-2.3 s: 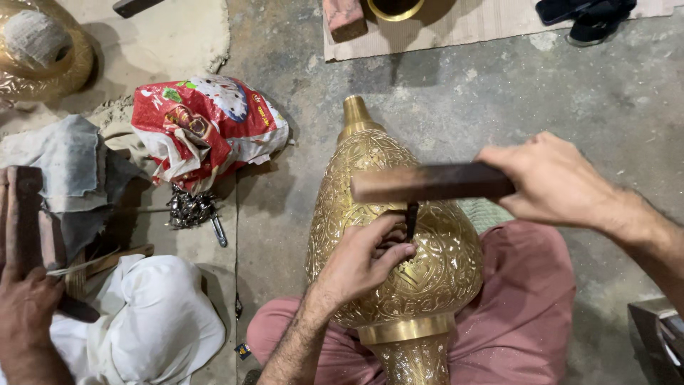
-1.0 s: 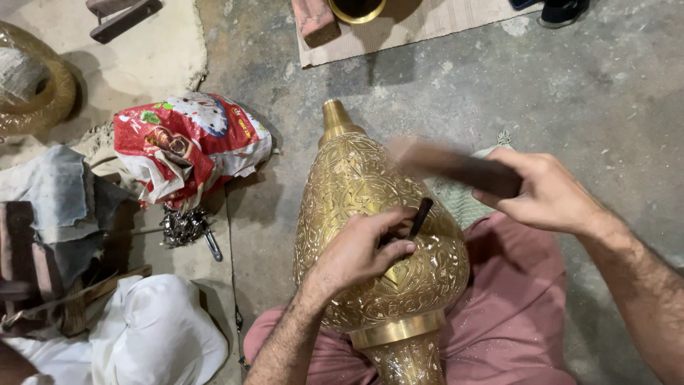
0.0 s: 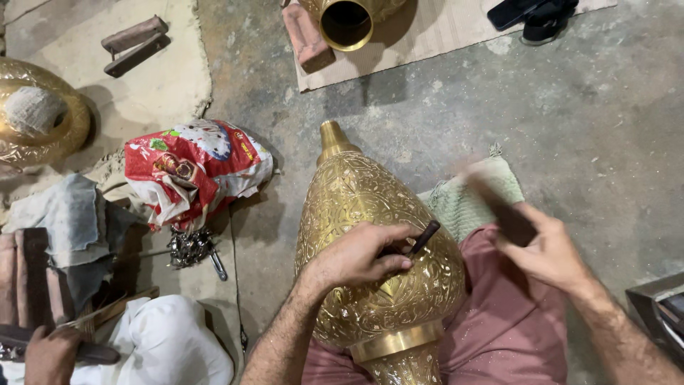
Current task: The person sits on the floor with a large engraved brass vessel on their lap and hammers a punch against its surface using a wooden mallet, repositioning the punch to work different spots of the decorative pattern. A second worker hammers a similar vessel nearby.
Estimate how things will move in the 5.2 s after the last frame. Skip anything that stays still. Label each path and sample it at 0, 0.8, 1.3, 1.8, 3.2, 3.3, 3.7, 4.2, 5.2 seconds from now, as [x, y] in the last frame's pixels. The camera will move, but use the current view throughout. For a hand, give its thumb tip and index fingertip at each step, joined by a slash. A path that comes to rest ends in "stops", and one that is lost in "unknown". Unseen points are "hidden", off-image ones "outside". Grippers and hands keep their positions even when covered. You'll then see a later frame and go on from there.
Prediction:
flat wooden mallet: [502, 209] [502, 190] [518, 196] [537, 216] [498, 244] [499, 233] [504, 187] [528, 219] [500, 188]
dark metal punch: [423, 238] [412, 236] [421, 239] [424, 248] [427, 256] [420, 245] [416, 245] [426, 249] [414, 251]
left hand: [412, 266]/[425, 237] [407, 263]/[410, 233] [411, 268]/[419, 238] [411, 276]/[428, 248] [409, 279]/[426, 254] [410, 274]/[423, 250] [409, 272]/[414, 246] [412, 276]/[426, 250] [410, 278]/[412, 249]
right hand: [496, 239]/[493, 217] [483, 233]/[488, 226] [502, 230]/[503, 213] [511, 254]/[511, 244] [507, 271]/[502, 229] [497, 272]/[494, 240] [484, 241]/[484, 228] [503, 263]/[508, 247] [507, 241]/[497, 212]

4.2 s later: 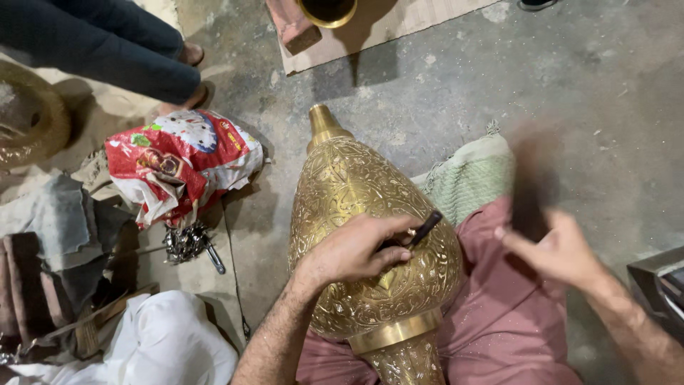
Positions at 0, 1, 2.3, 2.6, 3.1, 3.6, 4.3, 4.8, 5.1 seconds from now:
flat wooden mallet: [531, 192] [501, 161] [530, 208] [511, 214] [479, 217] [503, 192] [483, 194] [477, 194] [472, 197]
dark metal punch: [424, 229] [411, 232] [371, 219] [416, 214] [427, 222] [433, 223] [425, 218] [416, 221] [416, 213]
left hand: [410, 258]/[425, 231] [408, 260]/[409, 230] [377, 248]/[375, 222] [409, 244]/[420, 213] [413, 252]/[431, 218] [417, 252]/[437, 223] [410, 248]/[427, 214] [407, 246]/[418, 215] [406, 241]/[420, 211]
right hand: [505, 239]/[510, 222] [509, 217]/[498, 187] [524, 227]/[523, 228] [501, 261]/[502, 239] [506, 241]/[502, 216] [498, 223]/[502, 208] [501, 217]/[496, 187] [499, 213]/[496, 184] [492, 226]/[490, 208]

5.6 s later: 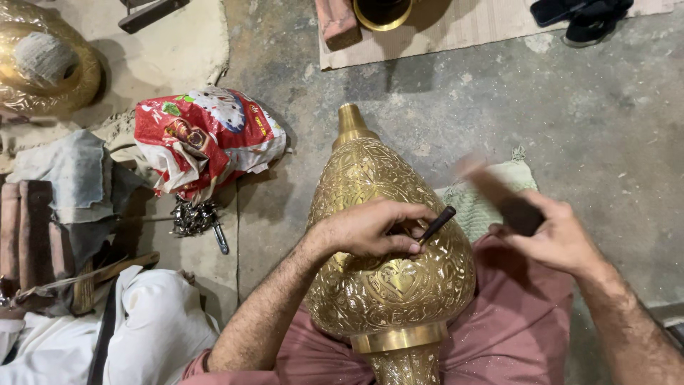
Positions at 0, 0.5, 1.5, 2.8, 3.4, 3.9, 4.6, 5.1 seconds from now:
flat wooden mallet: [504, 200] [507, 191] [517, 179] [506, 176] [479, 196] [476, 193] [472, 189] [479, 173]
dark metal punch: [436, 225] [433, 221] [431, 219] [426, 215] [423, 215] [423, 214] [420, 210] [414, 210]
left hand: [422, 250]/[439, 223] [417, 248]/[431, 223] [417, 244]/[433, 219] [415, 242]/[429, 212] [412, 243]/[423, 217] [410, 243]/[425, 209] [409, 238]/[426, 206] [405, 238]/[417, 210]
right hand: [499, 233]/[502, 217] [504, 230]/[503, 213] [496, 224]/[499, 210] [495, 219]/[500, 203] [499, 222]/[490, 201] [489, 219]/[488, 180] [487, 212]/[490, 180] [486, 208]/[482, 184]

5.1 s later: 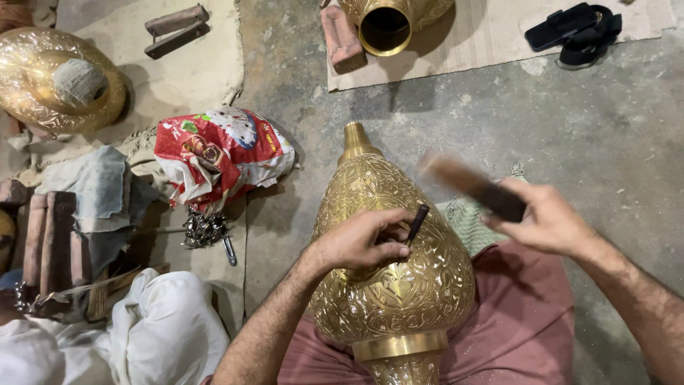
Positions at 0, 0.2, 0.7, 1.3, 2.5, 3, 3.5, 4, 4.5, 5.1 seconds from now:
flat wooden mallet: [480, 190] [472, 197] [469, 194] [479, 169] [451, 191] [451, 182] [451, 166] [460, 142] [458, 137] [426, 166]
dark metal punch: [416, 226] [415, 223] [415, 222] [415, 220] [407, 217] [401, 216] [400, 215] [398, 212] [389, 217] [387, 218]
left hand: [407, 253]/[419, 225] [409, 250]/[420, 225] [407, 250]/[416, 224] [406, 246]/[415, 218] [401, 243]/[407, 215] [400, 244]/[403, 215] [398, 241]/[400, 210] [398, 238]/[401, 208] [389, 243]/[391, 216] [389, 244]/[388, 216]
right hand: [487, 225]/[483, 201] [488, 226]/[486, 203] [484, 224]/[481, 200] [479, 217]/[485, 203] [469, 210]/[476, 175] [468, 210]/[468, 190] [471, 201]/[471, 183] [462, 198]/[463, 175] [454, 193]/[460, 169] [445, 201]/[442, 172]

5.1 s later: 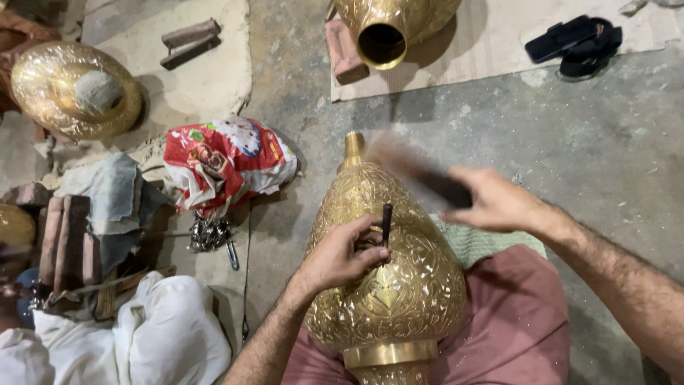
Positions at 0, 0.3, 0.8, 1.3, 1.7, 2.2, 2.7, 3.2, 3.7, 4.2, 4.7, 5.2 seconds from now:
flat wooden mallet: [426, 176] [417, 189] [420, 185] [417, 177] [415, 180] [481, 180] [459, 219] [423, 152] [404, 157] [419, 173] [388, 161] [385, 156]
dark metal punch: [386, 227] [385, 225] [384, 221] [381, 219] [380, 215] [338, 216] [375, 212] [382, 213] [379, 218] [373, 222] stops
left hand: [387, 253]/[387, 225] [385, 251]/[385, 227] [385, 247]/[386, 220] [382, 245]/[380, 221] [383, 240]/[380, 213] [354, 236]/[350, 215] [389, 233]/[377, 211] [394, 236]/[384, 211] [390, 243]/[380, 216] [387, 244]/[376, 221] stops
right hand: [445, 212]/[442, 183] [448, 209]/[441, 193] [441, 203]/[437, 173] [444, 195]/[437, 171] [444, 197]/[439, 176] [476, 217]/[479, 185] [483, 241]/[484, 218] [445, 181]/[443, 155] [438, 181]/[435, 160] [441, 179]/[431, 167] [427, 181]/[419, 167] [414, 181]/[406, 161]

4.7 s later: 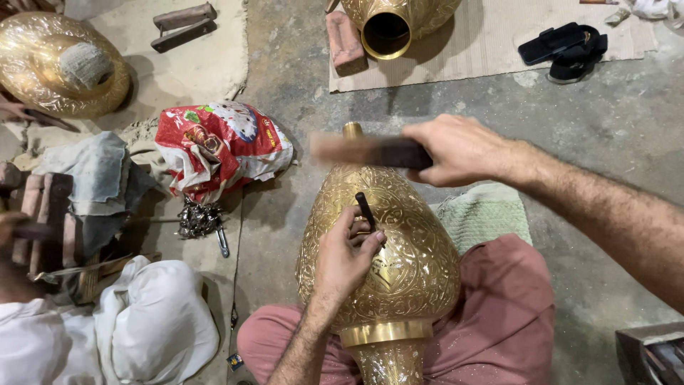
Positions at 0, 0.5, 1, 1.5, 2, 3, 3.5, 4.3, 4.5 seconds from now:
flat wooden mallet: [385, 152] [383, 146] [395, 163] [391, 161] [374, 154] [365, 139] [367, 135] [367, 136] [366, 146]
dark metal punch: [367, 213] [367, 214] [365, 215] [362, 215] [360, 215] [359, 216] [357, 221] stops
right hand: [422, 173]/[415, 159] [411, 172]/[403, 152] [415, 169]/[409, 157] [416, 167]/[407, 158] [406, 170]/[397, 155] [403, 169]/[396, 153] [401, 168]/[395, 154] [403, 168]/[396, 150] [407, 166]/[397, 154]

